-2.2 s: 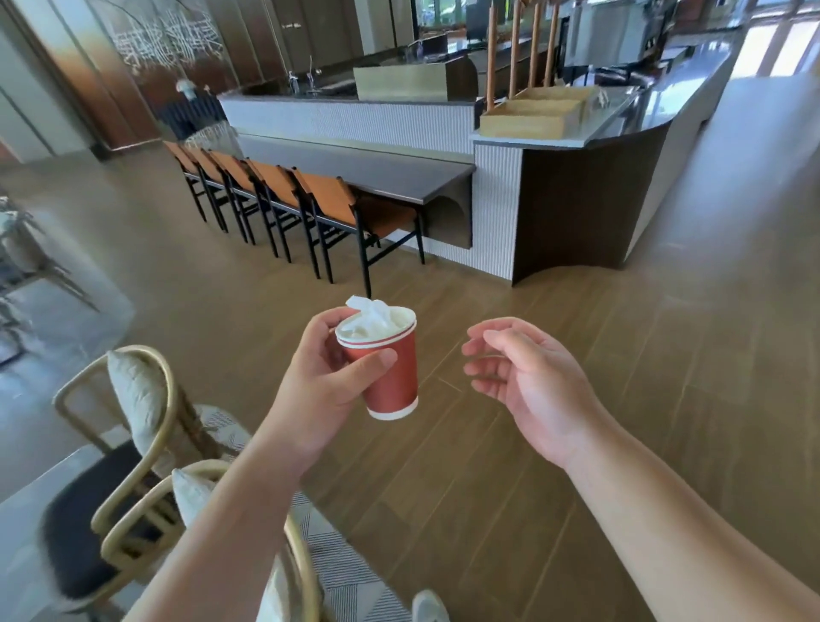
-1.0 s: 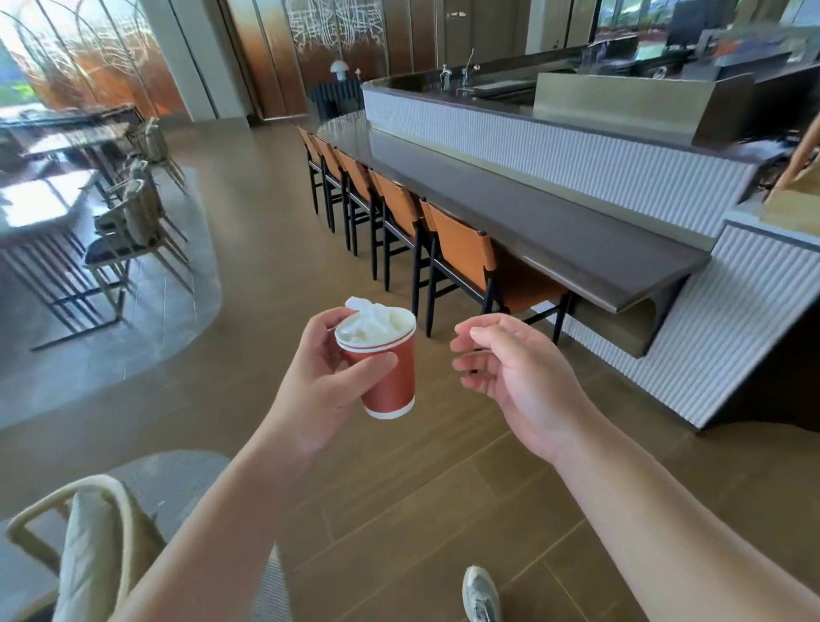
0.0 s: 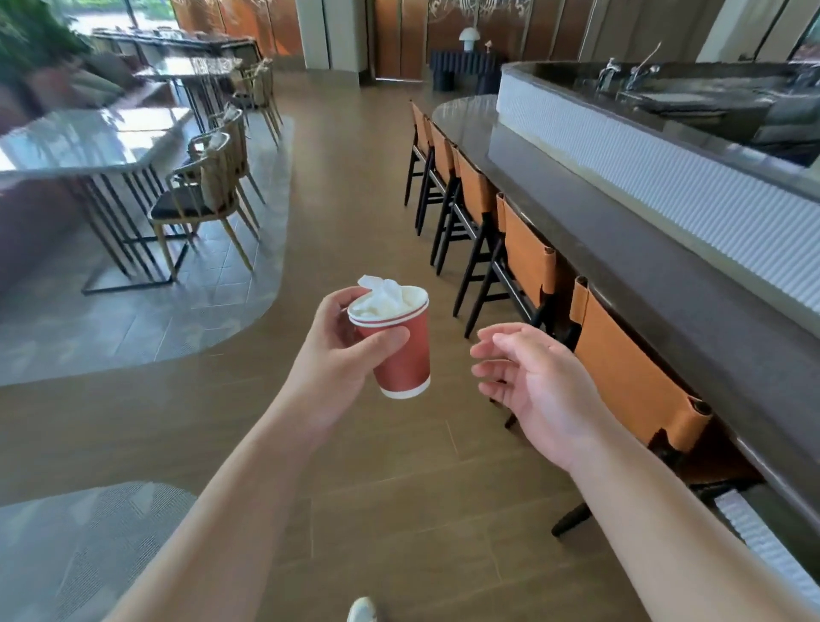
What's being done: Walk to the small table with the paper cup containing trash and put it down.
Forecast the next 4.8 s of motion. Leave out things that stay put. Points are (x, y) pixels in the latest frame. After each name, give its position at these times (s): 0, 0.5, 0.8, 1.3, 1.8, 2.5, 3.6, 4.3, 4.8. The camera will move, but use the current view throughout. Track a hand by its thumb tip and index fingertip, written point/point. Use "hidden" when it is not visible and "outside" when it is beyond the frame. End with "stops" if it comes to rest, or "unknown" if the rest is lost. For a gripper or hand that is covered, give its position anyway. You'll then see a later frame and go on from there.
red paper cup stuffed with white tissue: (395, 340) (341, 194) (357, 159) (366, 99) (349, 80) (325, 58) (333, 37) (339, 40) (345, 31)
left hand: (402, 340)/(377, 294) (342, 189)/(332, 172) (362, 156)/(352, 141) (370, 93)/(360, 86) (351, 76)/(344, 71) (327, 54)/(321, 51) (332, 30)/(331, 32) (339, 36)/(338, 36) (345, 27)/(344, 27)
right hand: (497, 340)/(475, 337) (397, 188)/(383, 186) (404, 156)/(393, 153) (403, 97)/(395, 95) (374, 74)/(368, 74) (348, 57)/(343, 55) (346, 35)/(343, 34) (349, 37)/(347, 37) (352, 28)/(351, 29)

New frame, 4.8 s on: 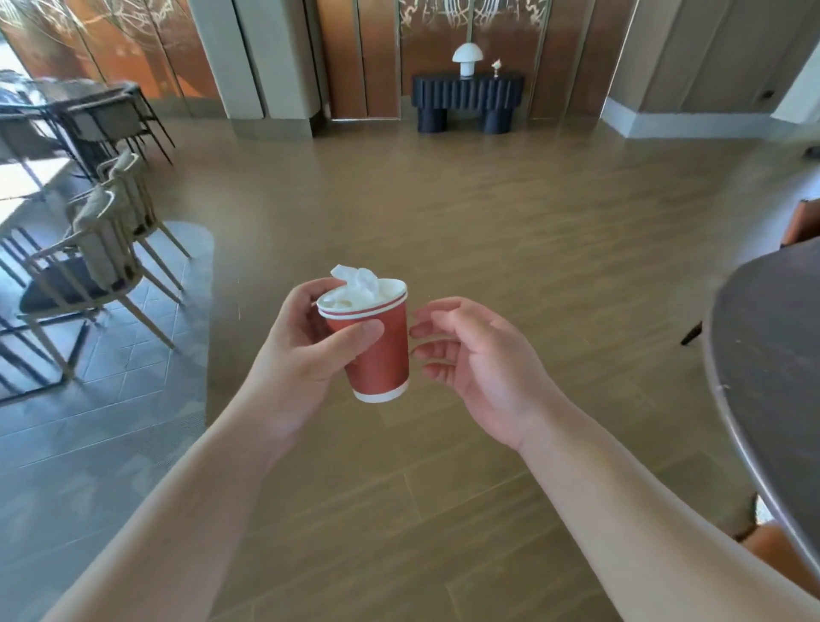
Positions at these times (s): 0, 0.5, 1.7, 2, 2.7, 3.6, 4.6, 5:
red paper cup stuffed with white tissue: (370, 339) (346, 176) (422, 83) (431, 83) (456, 59) (499, 46) (508, 37) (517, 33)
left hand: (372, 334)/(353, 290) (344, 165)/(345, 154) (423, 77)/(420, 72) (432, 77)/(430, 76) (458, 56)/(458, 53) (499, 44)/(498, 39) (509, 34)/(507, 33) (518, 32)/(515, 28)
right hand: (433, 319)/(414, 314) (402, 163)/(389, 160) (452, 80)/(446, 77) (456, 83)/(450, 80) (473, 61)/(470, 58) (518, 46)/(515, 44) (525, 36)/(522, 34) (531, 33)/(529, 32)

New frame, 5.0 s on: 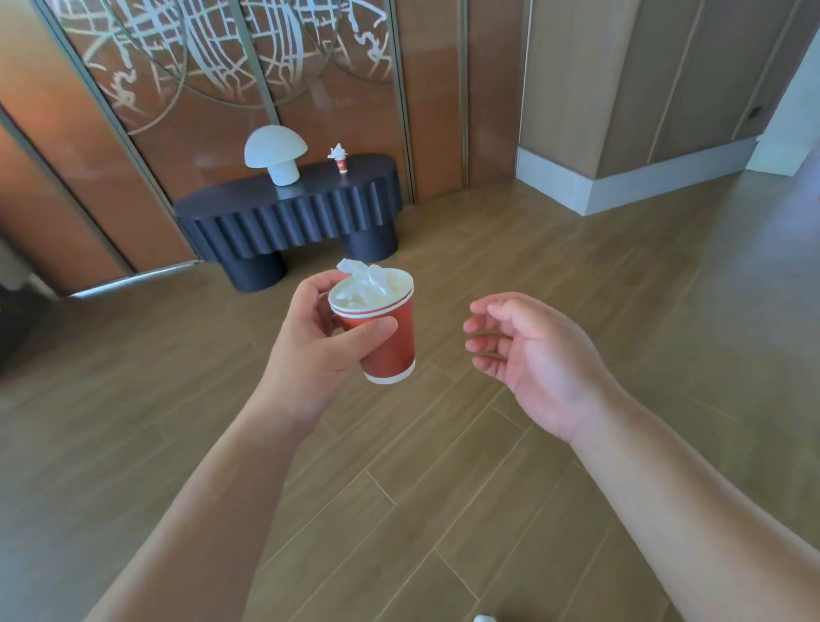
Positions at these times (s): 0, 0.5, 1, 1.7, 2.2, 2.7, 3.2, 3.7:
red paper cup stuffed with white tissue: (379, 324) (358, 208) (327, 146) (301, 131) (297, 109) (302, 110) (314, 114) (333, 141)
left hand: (392, 332)/(356, 281) (366, 208)/(343, 189) (329, 143)/(319, 133) (302, 126)/(294, 123) (299, 108)/(292, 103) (304, 111)/(300, 105) (318, 118)/(312, 109) (339, 144)/(330, 138)
right hand: (491, 310)/(470, 307) (422, 204)/(409, 202) (365, 129)/(354, 127) (327, 118)/(322, 116) (322, 100)/(316, 100) (319, 104)/(318, 106) (329, 104)/(326, 104) (344, 118)/(342, 119)

